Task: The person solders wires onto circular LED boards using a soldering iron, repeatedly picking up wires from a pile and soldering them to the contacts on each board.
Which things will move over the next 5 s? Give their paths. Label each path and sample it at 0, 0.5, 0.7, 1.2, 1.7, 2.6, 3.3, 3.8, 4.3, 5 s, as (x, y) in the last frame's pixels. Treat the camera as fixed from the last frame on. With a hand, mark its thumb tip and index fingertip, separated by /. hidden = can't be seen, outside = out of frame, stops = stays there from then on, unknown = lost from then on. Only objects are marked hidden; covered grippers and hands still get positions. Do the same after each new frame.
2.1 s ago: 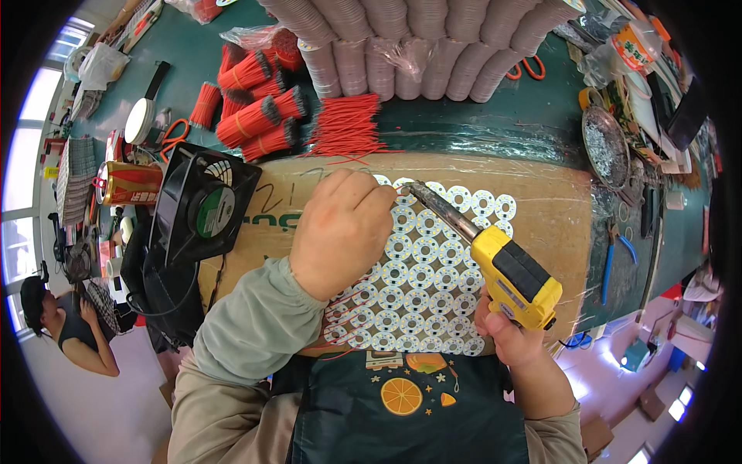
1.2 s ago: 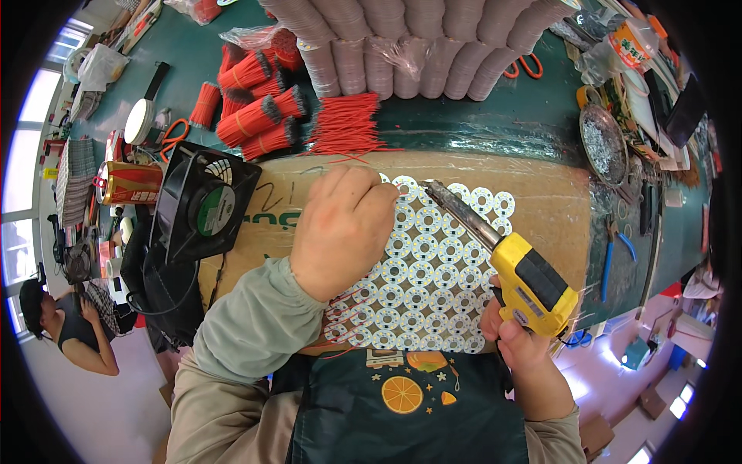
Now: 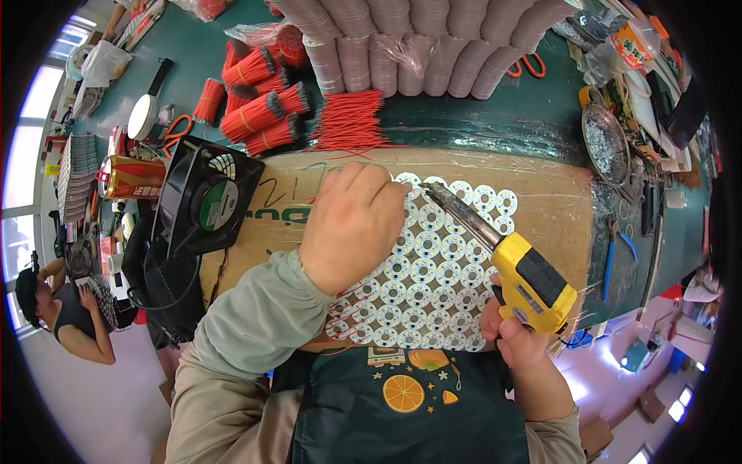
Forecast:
yellow soldering gun: (514, 258) (520, 250) (521, 248) (520, 245) (521, 245) (523, 245) (522, 242) stops
single red wire: (408, 191) (386, 194) stops
small bunch of red wires: hidden hidden hidden hidden hidden (360, 121) (361, 140) (364, 139) (360, 143) (324, 153)
left hand: (394, 203)/(399, 194) (376, 164)/(367, 155) (340, 123)/(338, 118) (341, 137)/(338, 130) (339, 137)/(335, 134) (353, 126)/(351, 121) (349, 151)/(349, 144) (349, 147)/(353, 139) (341, 153)/(347, 144) (279, 186)/(284, 182)
right hand: (494, 327)/(489, 277) (508, 318)/(498, 266) stops

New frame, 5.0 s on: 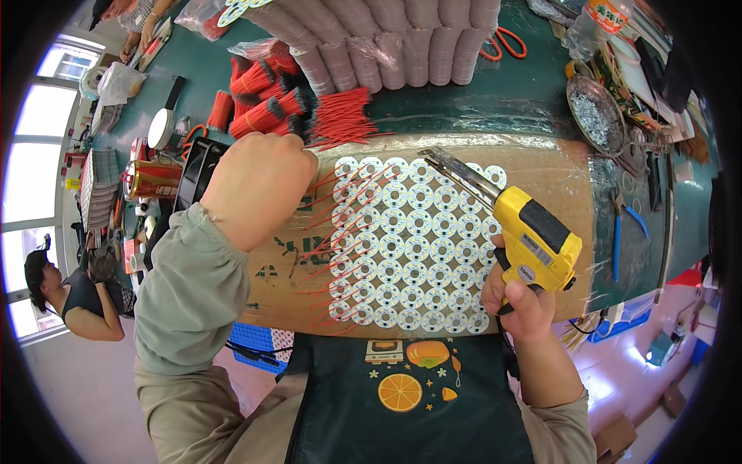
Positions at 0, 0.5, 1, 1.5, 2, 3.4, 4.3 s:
yellow soldering gun: (517, 212) (515, 211) (498, 217) (510, 210) (539, 202) (496, 265) (501, 259)
small bunch of red wires: (321, 147) (322, 147) (442, 262) (459, 282) (464, 279) (391, 199) (394, 202)
left hand: (283, 178)/(287, 175) (285, 178)/(289, 174) (420, 269)/(428, 260) (443, 291)/(451, 281) (432, 288)/(446, 274) (374, 219)/(386, 200) (376, 221)/(384, 202)
right hand: (508, 285)/(496, 233) (507, 283)/(495, 233) (446, 309)/(459, 264) (457, 287)/(473, 256) (491, 276)/(495, 253) (476, 337)/(480, 301) (478, 324)/(484, 286)

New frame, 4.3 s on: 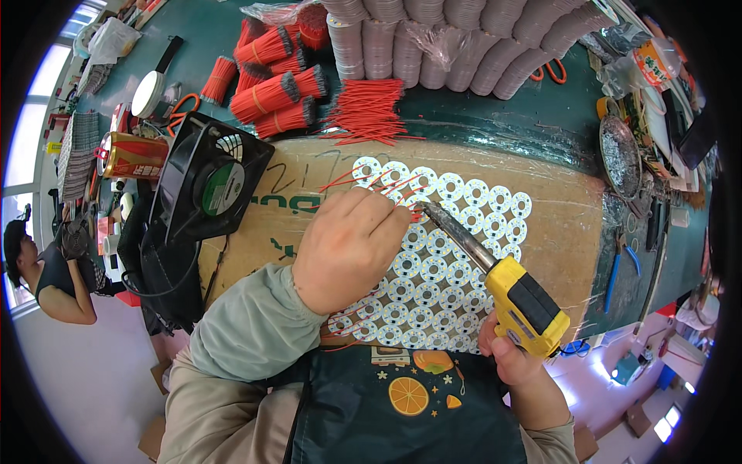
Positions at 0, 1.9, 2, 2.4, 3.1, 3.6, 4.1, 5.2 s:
yellow soldering gun: (509, 284) (510, 296) (511, 296) (531, 299) (501, 320) (498, 315) (502, 314) (504, 324)
small bunch of red wires: (414, 215) (420, 223) (421, 224) (420, 225) (409, 243) (410, 241) (411, 240) (415, 250)
left hand: (390, 232)/(404, 214) (393, 239)/(411, 225) (392, 240)/(411, 226) (394, 240)/(411, 226) (384, 257)/(403, 241) (383, 256)/(401, 239) (383, 254)/(401, 240) (396, 268)/(408, 251)
right hand: (482, 348)/(486, 307) (483, 359)/(487, 319) (484, 360)/(488, 316) (506, 368)/(498, 325) (472, 376)/(480, 365) (470, 370)/(478, 359) (472, 371)/(477, 347) (471, 386)/(481, 337)

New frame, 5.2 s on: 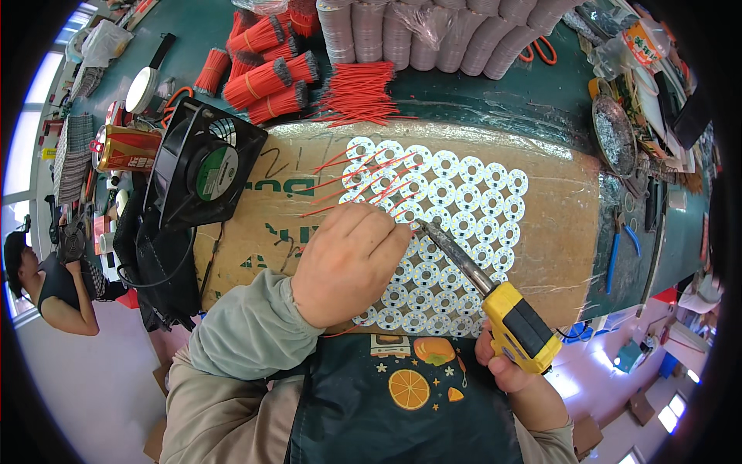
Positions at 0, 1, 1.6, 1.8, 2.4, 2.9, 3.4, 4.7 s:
yellow soldering gun: (506, 306) (509, 299) (496, 304) (495, 310) (490, 310) (489, 308) (508, 320) (500, 318)
small bunch of red wires: (412, 230) (412, 230) (393, 237) (392, 238) (391, 237) (391, 236) (391, 238) (400, 245)
left hand: (393, 248)/(405, 231) (385, 245)/(404, 231) (366, 260)/(389, 239) (367, 259)/(388, 239) (369, 258)/(386, 241) (370, 257)/(387, 240) (367, 257)/(385, 242) (373, 265)/(395, 250)
right hand: (475, 371)/(482, 320) (483, 370)/(481, 310) (467, 374)/(472, 311) (469, 371)/(475, 336) (467, 372)/(473, 347) (466, 370)/(473, 342) (485, 374)/(480, 351) (474, 368)/(484, 366)

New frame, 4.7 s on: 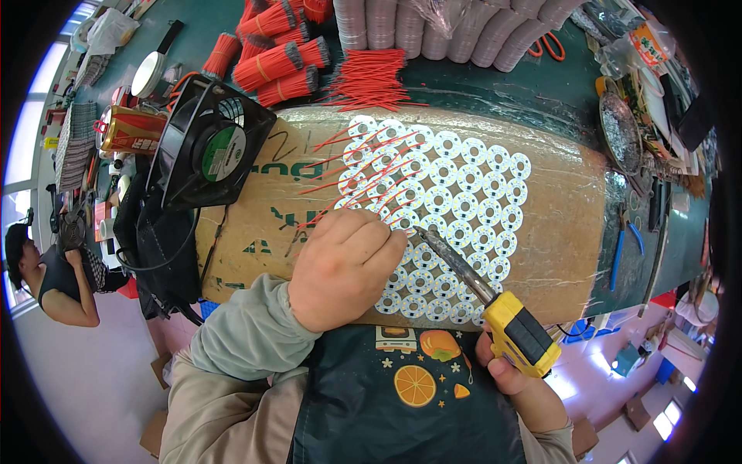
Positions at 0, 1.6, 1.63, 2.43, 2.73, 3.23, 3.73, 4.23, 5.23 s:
yellow soldering gun: (506, 312) (505, 308) (505, 308) (497, 319) (494, 318) (491, 317) (511, 315) (562, 273) (566, 270)
small bunch of red wires: (407, 233) (407, 232) (407, 232) (394, 246) (396, 247) (396, 245) (395, 245) hidden hidden
left hand: (380, 253)/(403, 238) (382, 250)/(401, 237) (382, 250)/(402, 237) (368, 267)/(390, 252) (368, 269)/(391, 252) (369, 268)/(390, 251) (369, 269)/(390, 251) (356, 131)/(355, 118) (384, 112)/(420, 96)
right hand: (478, 363)/(488, 361) (476, 365)/(482, 322) (476, 367)/(482, 316) (473, 366)/(483, 365) (469, 365)/(478, 361) (466, 362)/(476, 360) (484, 361)/(484, 354) (540, 332)/(528, 273) (541, 330)/(529, 270)

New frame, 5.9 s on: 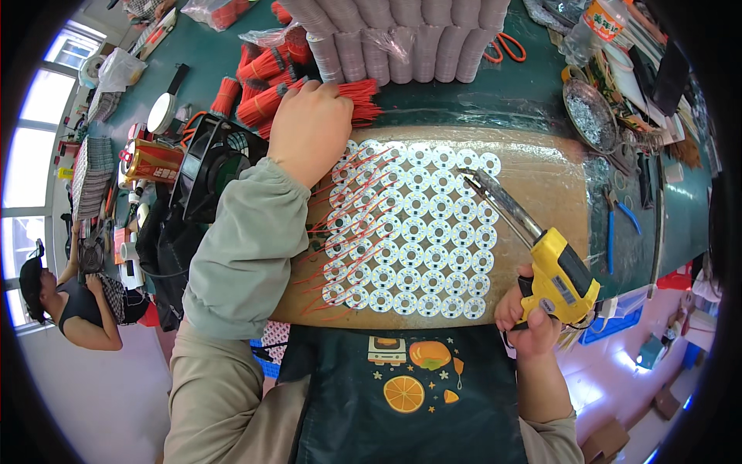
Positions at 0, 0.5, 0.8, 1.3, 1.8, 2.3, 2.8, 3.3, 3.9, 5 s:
yellow soldering gun: (552, 254) (553, 255) (551, 254) (544, 263) (492, 236) (515, 270) (493, 324) (492, 320) (493, 320) (499, 331)
small bunch of red wires: hidden (357, 113) (356, 114) (399, 266) (456, 314) (389, 270) (388, 255) (389, 259) (390, 258) (378, 274)
left hand: (342, 118)/(336, 115) (346, 120)/(342, 118) (344, 115)/(345, 109) (375, 275)/(383, 264) (435, 357)/(447, 336) (370, 276)/(381, 266) (365, 276)/(384, 259) (372, 276)/(385, 262) (373, 280)/(384, 261) (361, 293)/(372, 279)
right hand: (535, 315)/(520, 262) (538, 316)/(518, 264) (534, 315)/(517, 264) (522, 327)/(513, 268) (459, 312)/(468, 242) (482, 346)/(482, 270) (475, 374)/(480, 364) (476, 366)/(486, 362) (472, 367)/(487, 364) (481, 376)/(489, 371)

